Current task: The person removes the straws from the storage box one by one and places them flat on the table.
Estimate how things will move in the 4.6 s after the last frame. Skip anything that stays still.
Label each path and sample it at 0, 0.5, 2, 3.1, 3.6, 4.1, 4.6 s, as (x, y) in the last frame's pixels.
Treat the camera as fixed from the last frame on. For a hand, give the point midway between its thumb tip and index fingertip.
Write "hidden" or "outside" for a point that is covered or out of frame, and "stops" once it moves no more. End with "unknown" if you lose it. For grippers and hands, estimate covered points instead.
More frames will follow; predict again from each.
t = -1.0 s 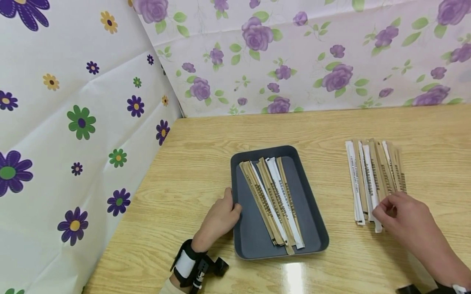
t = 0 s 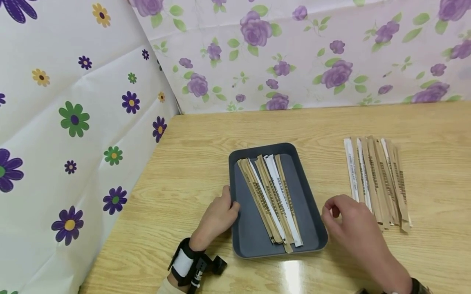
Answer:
brown paper-wrapped straw: (287, 194) (287, 194) (297, 182) (387, 154) (385, 149) (389, 152) (389, 164)
right hand: (323, 210) (305, 214) (300, 219) (388, 176) (385, 171) (389, 177) (386, 189)

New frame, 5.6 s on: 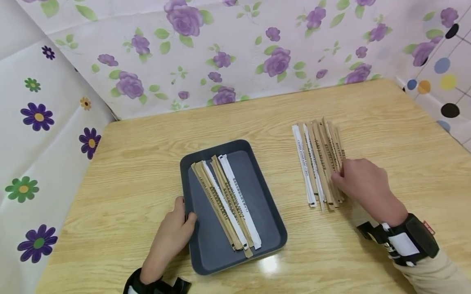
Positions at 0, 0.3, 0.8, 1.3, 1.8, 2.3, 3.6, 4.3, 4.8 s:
brown paper-wrapped straw: (229, 196) (229, 196) (229, 196) (229, 196) (229, 196) (229, 196) (230, 194) (239, 181) (256, 166)
right hand: (338, 177) (338, 175) (320, 177) (289, 186) (266, 195) (243, 214) (245, 216) (253, 207) (266, 195)

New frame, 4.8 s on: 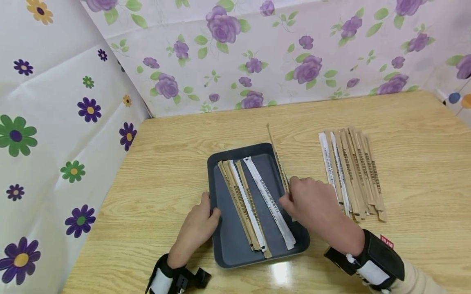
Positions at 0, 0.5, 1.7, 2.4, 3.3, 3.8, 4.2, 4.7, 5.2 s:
brown paper-wrapped straw: (281, 169) (300, 166) (335, 168) (353, 166) (356, 173) stops
right hand: (290, 197) (306, 193) (337, 195) (355, 194) (359, 193) (360, 191) (330, 189) (286, 193) (271, 207)

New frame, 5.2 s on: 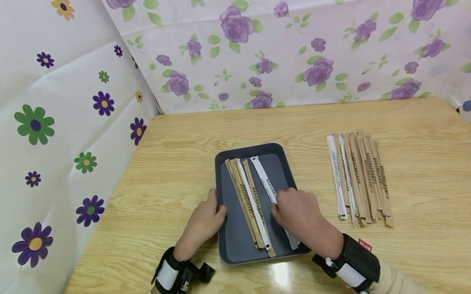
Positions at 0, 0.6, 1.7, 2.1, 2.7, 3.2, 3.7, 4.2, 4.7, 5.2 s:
white paper-wrapped straw: (273, 196) (273, 198) (279, 190) (284, 186) (286, 184) (293, 182) (306, 178) (336, 180) (363, 178) (368, 182)
right hand: (277, 207) (279, 212) (281, 202) (285, 199) (289, 197) (295, 197) (307, 192) (333, 194) (358, 193) (365, 192)

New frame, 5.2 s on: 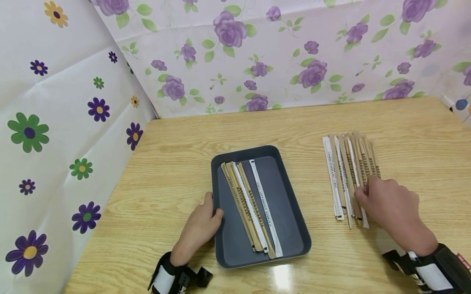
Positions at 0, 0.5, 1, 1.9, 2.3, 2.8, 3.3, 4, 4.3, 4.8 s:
white paper-wrapped straw: (266, 207) (266, 207) (266, 207) (266, 207) (263, 203) (267, 203) (275, 198) (296, 194) (308, 193) (324, 192)
right hand: (360, 192) (335, 185) (295, 186) (265, 209) (265, 213) (270, 212) (280, 205) (298, 201) (309, 200) (322, 199)

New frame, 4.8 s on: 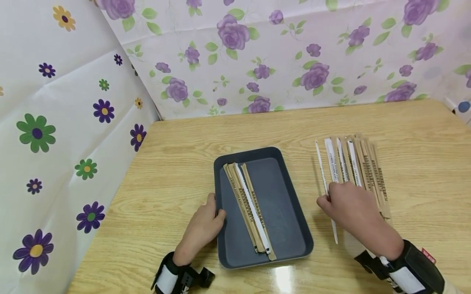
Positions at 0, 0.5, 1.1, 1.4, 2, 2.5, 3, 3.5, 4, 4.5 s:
white paper-wrapped straw: (327, 192) (337, 193) (349, 191) (355, 190) (361, 188) (357, 190) stops
brown paper-wrapped straw: (258, 212) (258, 212) (258, 212) (258, 212) (258, 212) (258, 212) (258, 212) (258, 210) (261, 209) (275, 198)
right hand: (324, 200) (336, 202) (345, 201) (351, 200) (357, 198) (333, 192) (290, 195) (264, 215) (264, 219) (277, 207)

